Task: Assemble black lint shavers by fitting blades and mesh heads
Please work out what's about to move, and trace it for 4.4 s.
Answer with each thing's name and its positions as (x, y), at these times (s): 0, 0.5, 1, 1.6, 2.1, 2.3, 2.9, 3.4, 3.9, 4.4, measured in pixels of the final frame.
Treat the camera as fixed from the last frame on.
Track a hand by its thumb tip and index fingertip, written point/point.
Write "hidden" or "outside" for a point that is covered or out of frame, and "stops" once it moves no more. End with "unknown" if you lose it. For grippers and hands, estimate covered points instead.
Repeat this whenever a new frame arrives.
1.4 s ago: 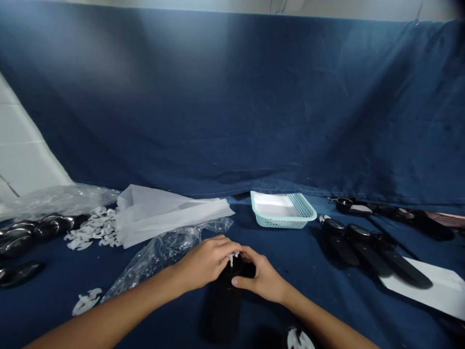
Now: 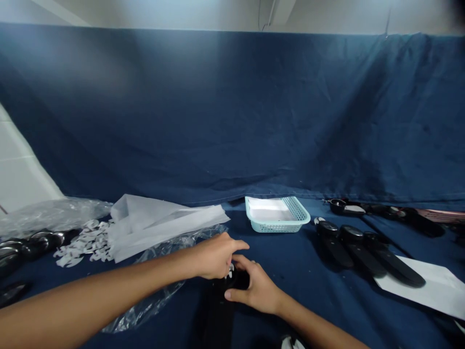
black lint shaver body: (224, 310) (221, 314) (221, 313) (221, 316) (220, 313) (221, 313) (222, 314) (220, 316) outside outside
white rotary blade: (230, 270) (224, 273) (223, 274) (224, 276) (225, 273) (225, 274) (222, 273) (222, 279) (229, 304) outside
left hand: (226, 265)/(250, 248) (217, 268)/(237, 257) (217, 266)/(233, 276) (221, 271)/(228, 277) (234, 274)/(227, 271) (234, 272)/(232, 266) (232, 266)/(230, 262) (219, 299)/(218, 263) (238, 325)/(229, 266) outside/(356, 336)
right hand: (228, 298)/(227, 261) (227, 300)/(226, 262) (227, 301)/(226, 263) (226, 298)/(224, 262) (226, 298)/(225, 261) (227, 302)/(222, 265) (220, 257)/(224, 254) (226, 273)/(215, 279) (231, 296)/(221, 306) outside

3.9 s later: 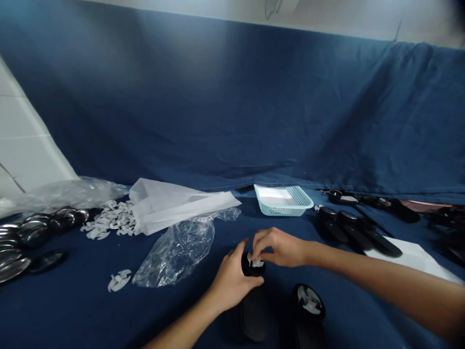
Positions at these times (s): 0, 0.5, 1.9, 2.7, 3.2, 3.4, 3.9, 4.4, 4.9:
black lint shaver body: (254, 296) outside outside outside outside outside outside stops
white rotary blade: (256, 261) (376, 315) (400, 335) (396, 332) (390, 335) (393, 335) (393, 329) (393, 330) (390, 330)
left hand: (261, 278)/(248, 237) outside/(359, 269) outside/(375, 298) outside/(373, 300) outside/(379, 301) outside/(377, 301) outside/(360, 297) outside/(361, 297) outside/(360, 297)
right hand: (257, 256)/(250, 262) (403, 320)/(380, 337) (405, 338)/(406, 348) (398, 319)/(407, 334) (404, 339)/(391, 327) (409, 343)/(398, 336) (421, 343)/(406, 347) (400, 328)/(397, 340) (402, 337)/outside

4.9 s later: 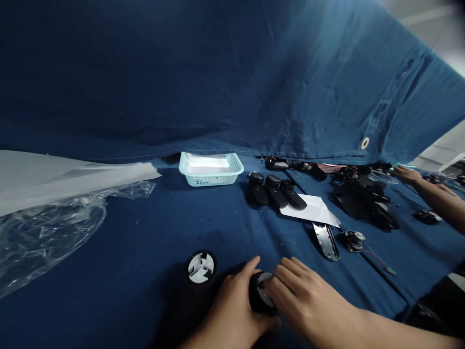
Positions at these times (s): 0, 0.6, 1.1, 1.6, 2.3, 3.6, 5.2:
black lint shaver body: (267, 321) (266, 322) (266, 316) (266, 317) (268, 319) (231, 306) hidden
black lint shaver body: (193, 303) (193, 303) (193, 303) (193, 303) (193, 303) (181, 308) (72, 345)
white rotary blade: (267, 291) (270, 293) (268, 294) (267, 299) (267, 295) (230, 285) hidden
left hand: (273, 331)/(258, 261) (273, 333)/(257, 259) (273, 337)/(256, 260) (271, 334)/(256, 260) (274, 336)/(258, 256) (190, 300)/(196, 251) outside
right hand: (274, 295)/(275, 306) (281, 299)/(272, 309) (279, 293)/(275, 304) (265, 293)/(276, 302) (286, 298)/(274, 299) (234, 301)/(233, 259) unknown

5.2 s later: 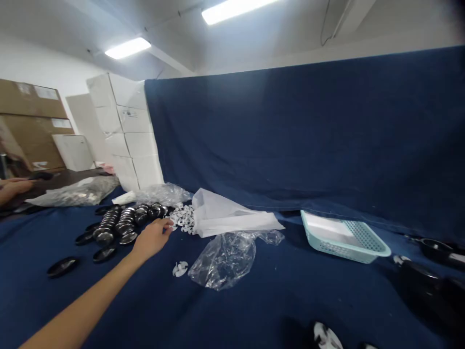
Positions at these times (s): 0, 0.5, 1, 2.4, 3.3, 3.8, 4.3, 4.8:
black lint shaver body: (328, 340) (328, 340) (328, 340) outside outside outside outside outside
round black-rimmed mesh head: hidden (141, 235) (258, 288) (330, 338) (326, 329) (328, 330) (327, 333) (329, 334)
left hand: (174, 227)/(172, 224) (155, 240)/(153, 233) (263, 294)/(259, 276) outside/(325, 331) outside/(330, 342) outside/(329, 339) outside/(330, 332) outside/(329, 329)

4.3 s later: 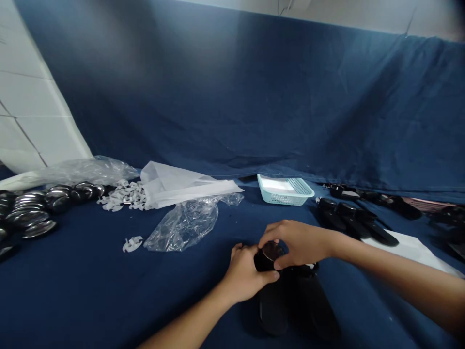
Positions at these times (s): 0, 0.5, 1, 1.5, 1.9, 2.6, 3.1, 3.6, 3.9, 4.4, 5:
black lint shaver body: (272, 294) (271, 293) (267, 295) (273, 295) (273, 292) (272, 284) (275, 292) (264, 289) (250, 293) (253, 290) (240, 281)
round black-rimmed mesh head: (271, 252) (272, 252) (274, 255) (268, 252) (271, 252) (267, 250) (275, 247) (278, 253) (278, 266) (271, 256) (259, 249)
left hand: (280, 278)/(273, 254) (281, 278)/(273, 251) (277, 279)/(272, 258) (277, 274)/(266, 236) (275, 274)/(269, 240) (269, 267)/(254, 231) (278, 269)/(269, 237) (259, 248)/(266, 240) (253, 236)/(278, 272) (246, 232)/(263, 243) (243, 229)/(251, 236)
right hand: (279, 269)/(261, 254) (279, 268)/(261, 254) (285, 271)/(261, 264) (260, 266)/(267, 253) (274, 264)/(259, 258) (262, 274)/(248, 241) (279, 265)/(268, 231) (279, 277)/(264, 237) (284, 287)/(259, 262) (279, 273)/(255, 247) (259, 272)/(246, 232)

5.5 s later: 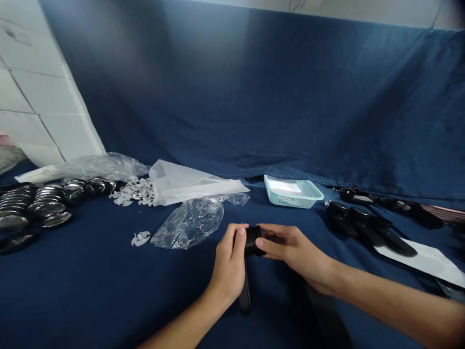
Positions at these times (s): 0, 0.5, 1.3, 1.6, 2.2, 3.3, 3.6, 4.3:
black lint shaver body: (246, 271) (235, 275) (239, 272) (238, 273) (243, 261) (247, 264) (240, 266) (217, 277)
round black-rimmed mesh head: (260, 241) (261, 247) (260, 241) (260, 240) (254, 232) (247, 221) (245, 217) hidden
right hand: (257, 240)/(250, 229) (261, 266)/(251, 237) (259, 259)/(251, 234) (258, 256)/(249, 231) (256, 227)/(257, 244) (245, 211)/(238, 228) (237, 230)/(229, 200) (209, 253)/(182, 215)

